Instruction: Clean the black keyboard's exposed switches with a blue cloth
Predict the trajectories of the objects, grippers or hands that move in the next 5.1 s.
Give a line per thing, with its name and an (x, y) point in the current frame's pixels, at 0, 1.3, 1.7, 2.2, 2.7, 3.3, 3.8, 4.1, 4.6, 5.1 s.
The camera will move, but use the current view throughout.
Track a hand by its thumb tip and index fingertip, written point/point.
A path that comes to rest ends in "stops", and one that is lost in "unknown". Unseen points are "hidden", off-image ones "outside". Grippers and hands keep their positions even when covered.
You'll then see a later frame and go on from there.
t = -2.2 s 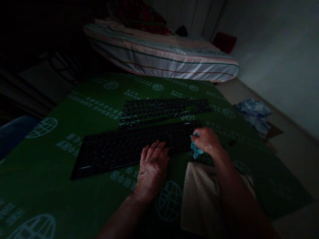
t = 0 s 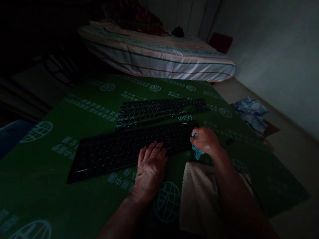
small blue cloth: (197, 149) (197, 146) (196, 146) (198, 146) (201, 143) (199, 147) (203, 148) (201, 148) (210, 145) (205, 147)
right hand: (193, 138)/(192, 138) (193, 138)/(190, 138) (193, 138)/(191, 139) (193, 138)/(192, 142) (197, 138)/(193, 138) (196, 144)/(192, 145) (198, 143)/(194, 144) (196, 142)/(192, 144) (204, 139)/(201, 139) (199, 141)/(195, 142)

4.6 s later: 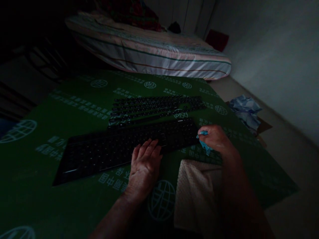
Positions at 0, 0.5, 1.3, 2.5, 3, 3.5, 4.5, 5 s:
small blue cloth: (204, 143) (200, 145) (194, 148) (192, 145) (193, 144) (191, 145) stops
right hand: (199, 137)/(196, 137) (194, 139)/(190, 140) (190, 141)/(186, 142) (187, 139)/(184, 138) (189, 138)/(186, 137) (187, 138)/(184, 136) stops

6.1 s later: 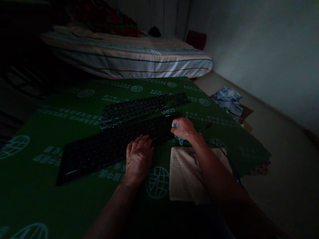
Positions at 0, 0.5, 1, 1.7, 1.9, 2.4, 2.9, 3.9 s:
small blue cloth: (178, 136) (183, 130) (182, 137) (180, 138) (185, 134) (185, 135) (184, 134) (189, 130)
right hand: (172, 129)/(170, 127) (179, 124)/(177, 123) (177, 131)/(175, 132) (176, 131)/(173, 132) (180, 128)/(178, 129) (180, 130)/(178, 131) (179, 128)/(177, 129) (184, 124)/(183, 125)

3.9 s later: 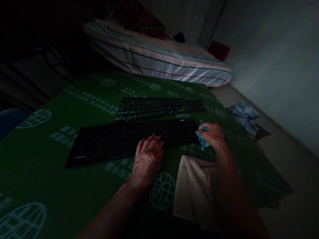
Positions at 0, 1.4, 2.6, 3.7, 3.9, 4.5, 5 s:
small blue cloth: (202, 139) (199, 142) (203, 135) (204, 143) (205, 143) stops
right hand: (199, 132)/(197, 132) (195, 134)/(193, 134) (201, 130)/(199, 126) (201, 139)/(197, 137) stops

